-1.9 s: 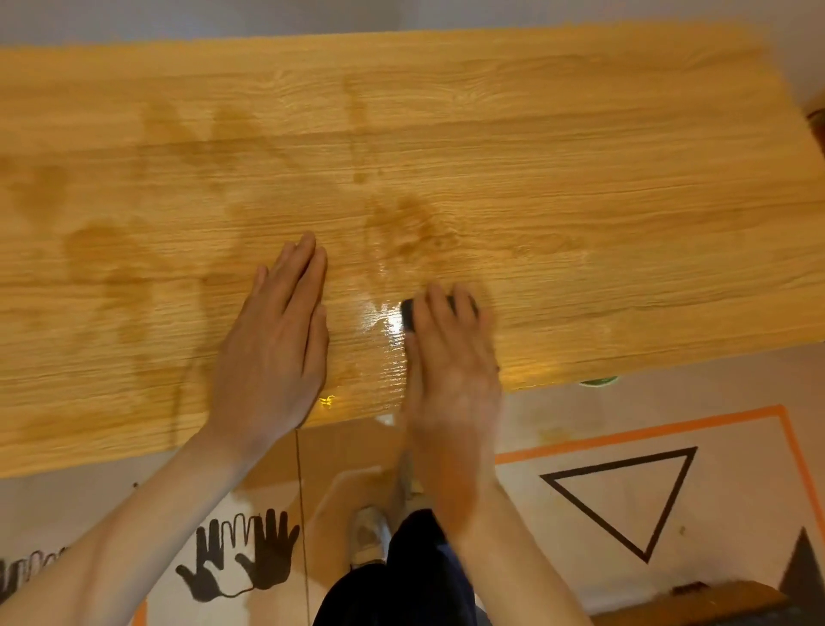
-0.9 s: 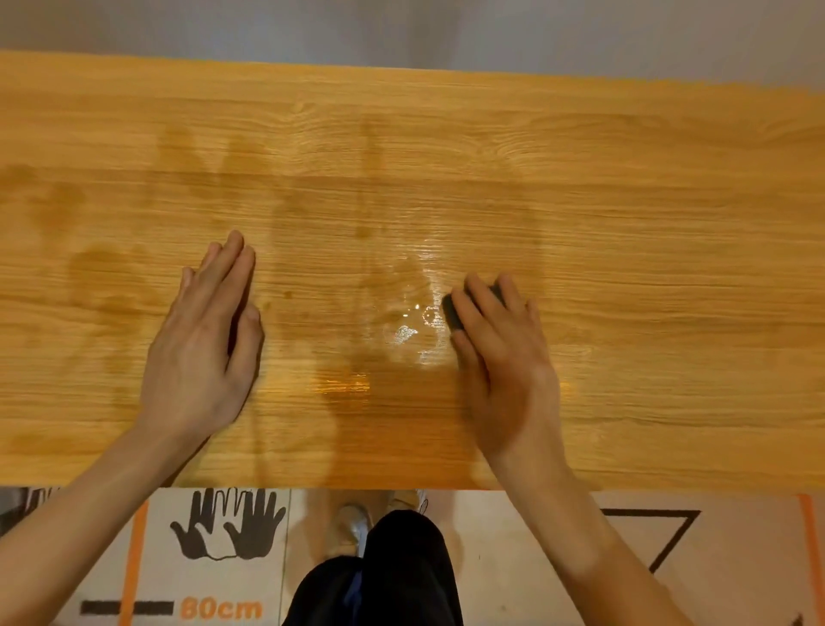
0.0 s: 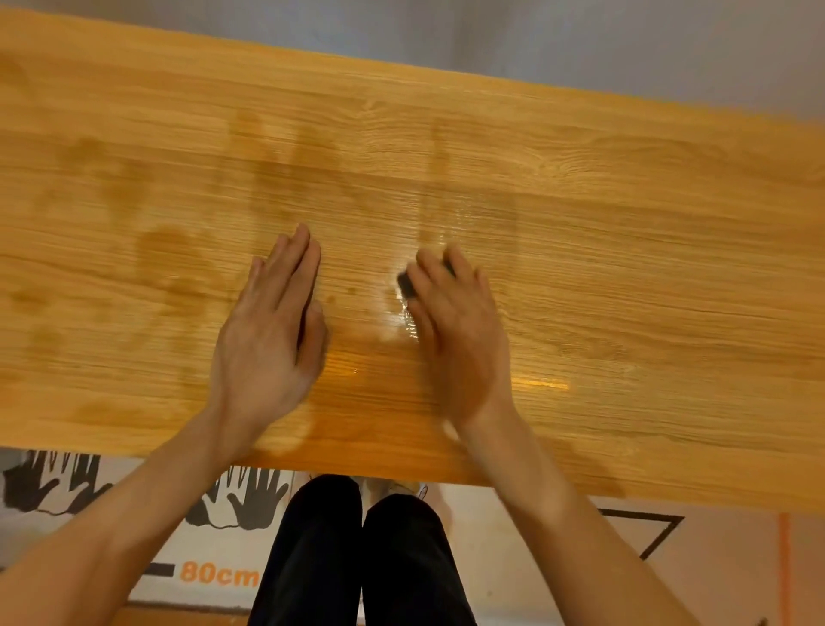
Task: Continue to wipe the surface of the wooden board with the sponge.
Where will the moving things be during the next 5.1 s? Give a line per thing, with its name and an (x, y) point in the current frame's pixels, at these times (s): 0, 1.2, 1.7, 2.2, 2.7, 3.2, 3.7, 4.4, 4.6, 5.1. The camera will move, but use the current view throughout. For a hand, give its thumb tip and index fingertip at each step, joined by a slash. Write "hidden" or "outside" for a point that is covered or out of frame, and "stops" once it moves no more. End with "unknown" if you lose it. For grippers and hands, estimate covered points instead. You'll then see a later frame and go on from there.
dark scouring sponge: (429, 283) (388, 238) (395, 214) (479, 205) (612, 199) (554, 94) (513, 81) (435, 209) (413, 116) (483, 67)
left hand: (314, 297)/(304, 241) (316, 198)/(310, 145) (314, 202)/(309, 152) (315, 204)/(310, 150) (316, 189)/(309, 138) (320, 143)/(313, 97) stops
right hand: (419, 301)/(413, 271) (374, 252)/(378, 220) (382, 231)/(385, 198) (461, 217)/(473, 178) (604, 207)/(610, 177) (550, 97)/(552, 67) (504, 94)/(507, 61) (423, 241)/(414, 184) (404, 136)/(397, 99) (472, 63)/(476, 62)

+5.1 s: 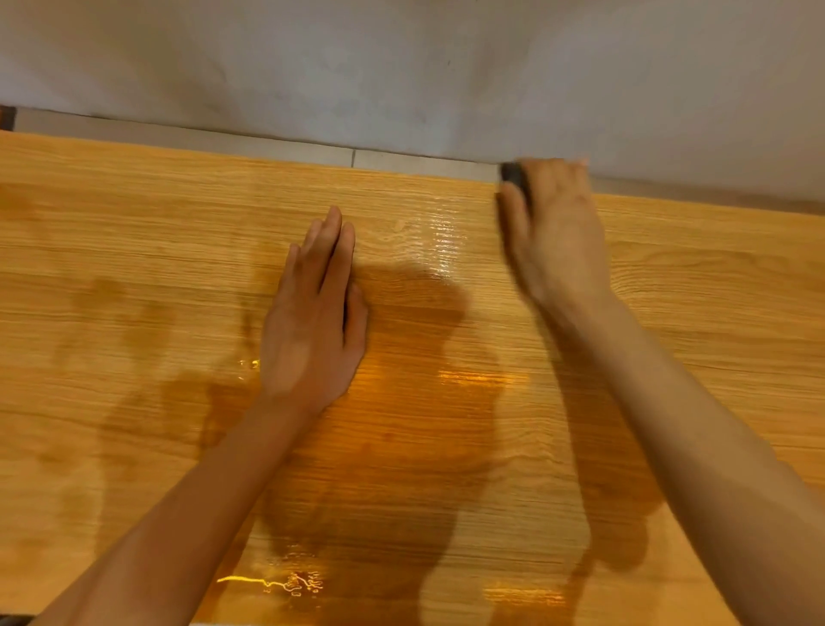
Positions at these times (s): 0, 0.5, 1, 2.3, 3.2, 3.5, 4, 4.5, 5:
dark scouring sponge: (523, 181) (426, 159) (530, 171) (462, 171) (394, 213) (339, 231) (289, 212) (250, 189) (222, 191)
left hand: (349, 276)/(340, 219) (352, 277)/(341, 221) (348, 276)/(336, 220) (176, 242)/(162, 185) (179, 244)/(160, 185) (178, 243)/(161, 184) (175, 242)/(156, 182) (173, 242)/(157, 183) (167, 241)/(152, 185)
right hand: (513, 182)/(514, 170) (415, 136)/(428, 154) (527, 158)/(523, 168) (462, 140)/(470, 171) (381, 223)/(397, 185) (328, 245)/(335, 203) (277, 222)/(285, 183) (239, 198)/(244, 160) (209, 204)/(220, 168)

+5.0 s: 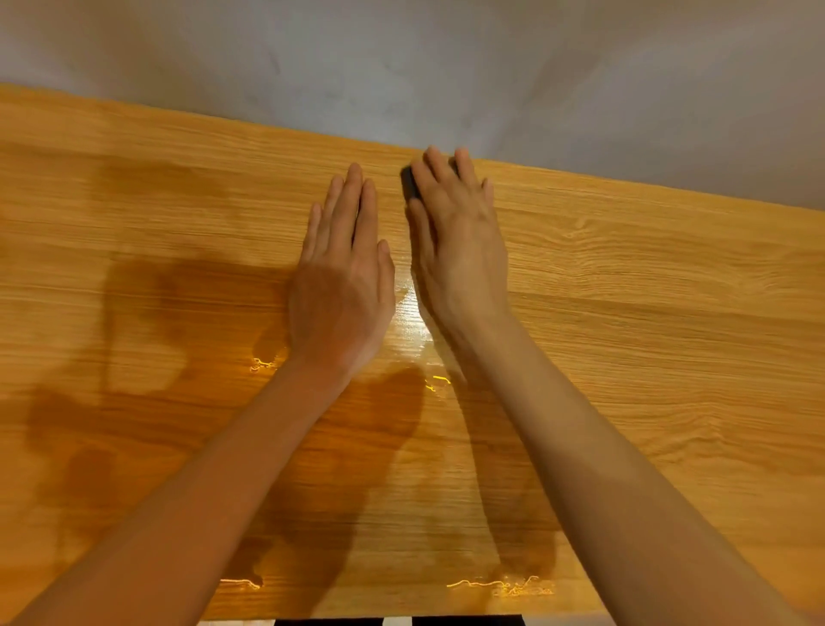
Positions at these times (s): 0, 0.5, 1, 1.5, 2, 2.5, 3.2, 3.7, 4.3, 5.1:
dark scouring sponge: (428, 186) (496, 269) (594, 311) (623, 346) (508, 354) (416, 382) (581, 504) (547, 510) (477, 433) (422, 499)
left hand: (376, 234)/(360, 177) (372, 234)/(358, 175) (369, 244)/(358, 187) (351, 352)/(329, 288) (350, 356)/(328, 295) (352, 356)/(330, 299) (349, 351)/(329, 293) (349, 352)/(326, 291) (347, 366)/(329, 306) (345, 448)/(332, 388)
right hand: (421, 197)/(421, 163) (487, 282)/(491, 241) (585, 326)/(594, 287) (616, 360)/(625, 318) (511, 383)/(511, 336) (427, 415)/(407, 360) (573, 528)/(569, 479) (539, 539)/(530, 492) (475, 454)/(464, 413) (414, 521)/(404, 474)

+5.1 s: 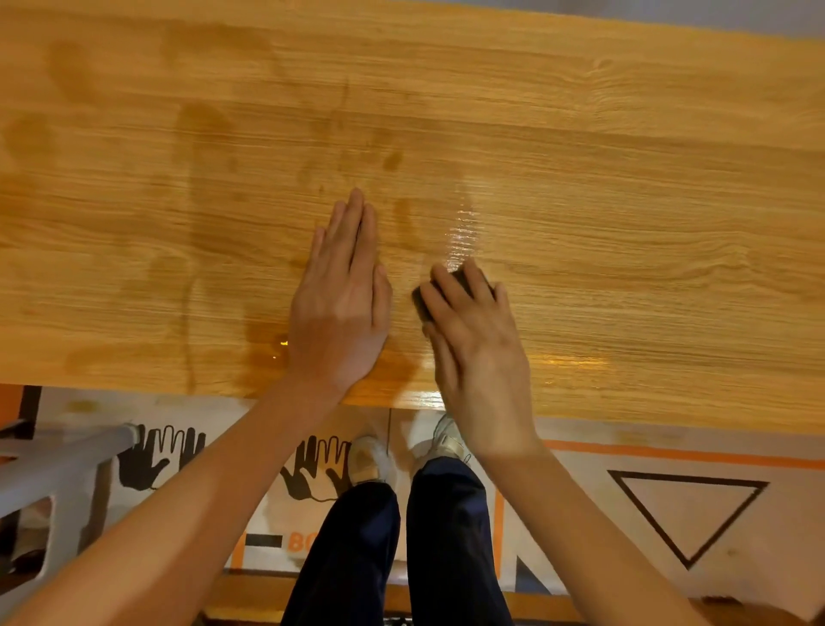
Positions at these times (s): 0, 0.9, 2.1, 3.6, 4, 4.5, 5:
dark scouring sponge: (443, 298) (620, 341) (618, 383) (501, 408) (401, 394) (428, 393) (314, 388)
left hand: (373, 256)/(360, 202) (377, 254)/(360, 199) (349, 295)/(330, 239) (316, 304)/(310, 249) (184, 290)/(180, 236) (187, 291)/(183, 237) (190, 293)/(185, 239)
right hand: (436, 315)/(426, 280) (613, 356)/(625, 317) (611, 390)/(606, 350) (505, 426)/(507, 389) (397, 411)/(389, 388) (436, 414)/(421, 388) (326, 408)/(316, 370)

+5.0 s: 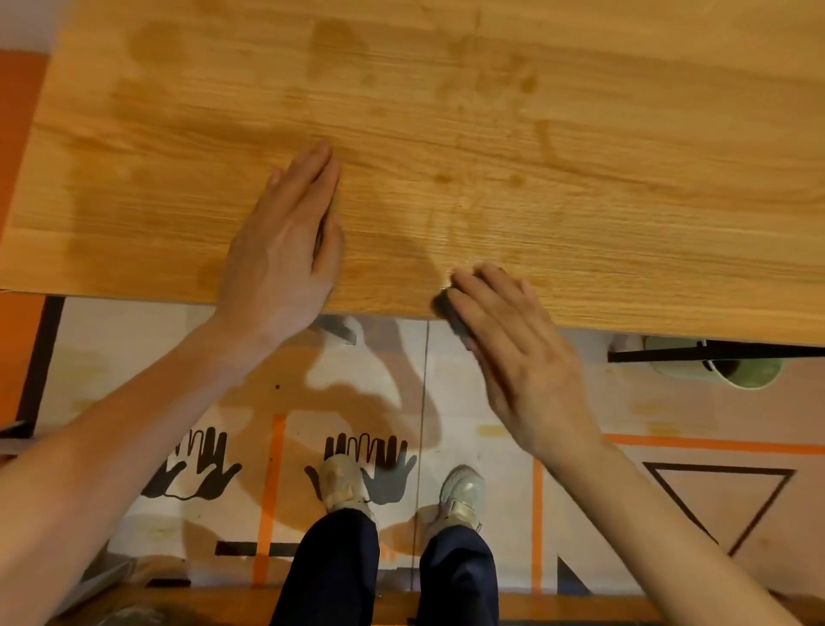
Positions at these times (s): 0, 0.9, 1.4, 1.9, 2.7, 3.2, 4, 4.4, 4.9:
dark scouring sponge: (462, 308) (506, 246) (465, 218) (417, 184) (535, 193) (574, 171) (393, 131) (578, 133) (614, 130)
left hand: (332, 206)/(325, 151) (328, 201)/(319, 145) (331, 200)/(321, 150) (330, 202)/(324, 146) (332, 209)/(329, 153) (335, 211)/(328, 157) (337, 124)/(334, 79) (329, 65)/(325, 18) (327, 66)/(328, 21)
right hand: (476, 329)/(464, 288) (506, 254)/(495, 219) (456, 231)/(455, 194) (408, 194)/(407, 162) (525, 203)/(530, 170) (571, 180)/(569, 143) (390, 172)/(378, 115) (571, 139)/(569, 111) (608, 138)/(616, 107)

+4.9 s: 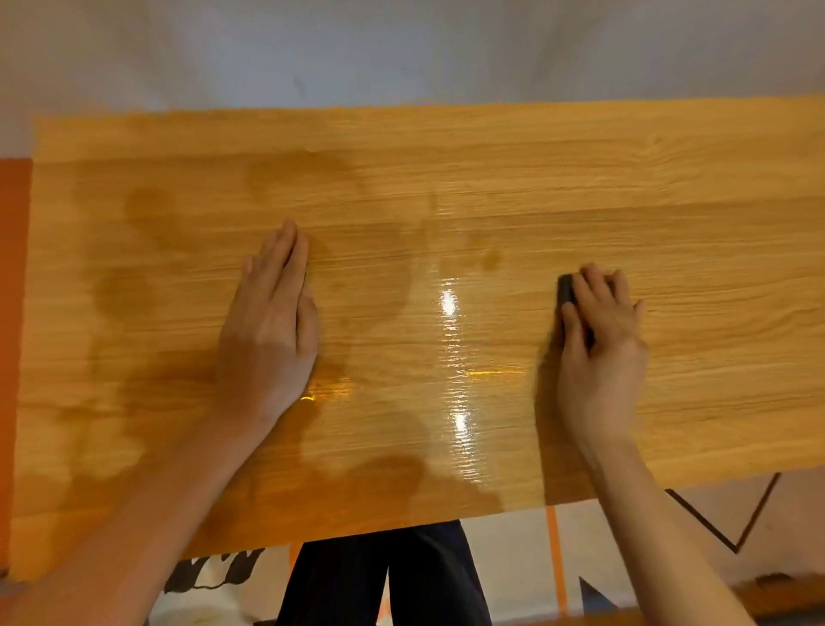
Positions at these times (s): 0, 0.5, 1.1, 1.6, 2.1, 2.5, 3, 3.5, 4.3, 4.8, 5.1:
dark scouring sponge: (580, 299) (544, 281) (511, 189) (478, 171) (428, 173) (366, 168) (342, 172) (343, 163) (464, 109) (402, 95) (403, 96)
left hand: (298, 283)/(291, 236) (299, 287)/(294, 237) (308, 288)/(298, 236) (308, 286)/(296, 238) (306, 285)/(296, 236) (305, 284)/(298, 235) (277, 196)/(254, 145) (264, 179)/(243, 128) (264, 174)/(243, 128) (263, 179)/(244, 130) (260, 179)/(239, 132)
right hand: (575, 310)/(579, 274) (535, 290)/(539, 254) (508, 196)/(502, 166) (474, 182)/(462, 156) (426, 190)/(413, 161) (363, 180)/(352, 155) (337, 187)/(331, 158) (334, 192)/(323, 149) (455, 122)/(450, 96) (389, 82)/(395, 101) (398, 80)/(402, 103)

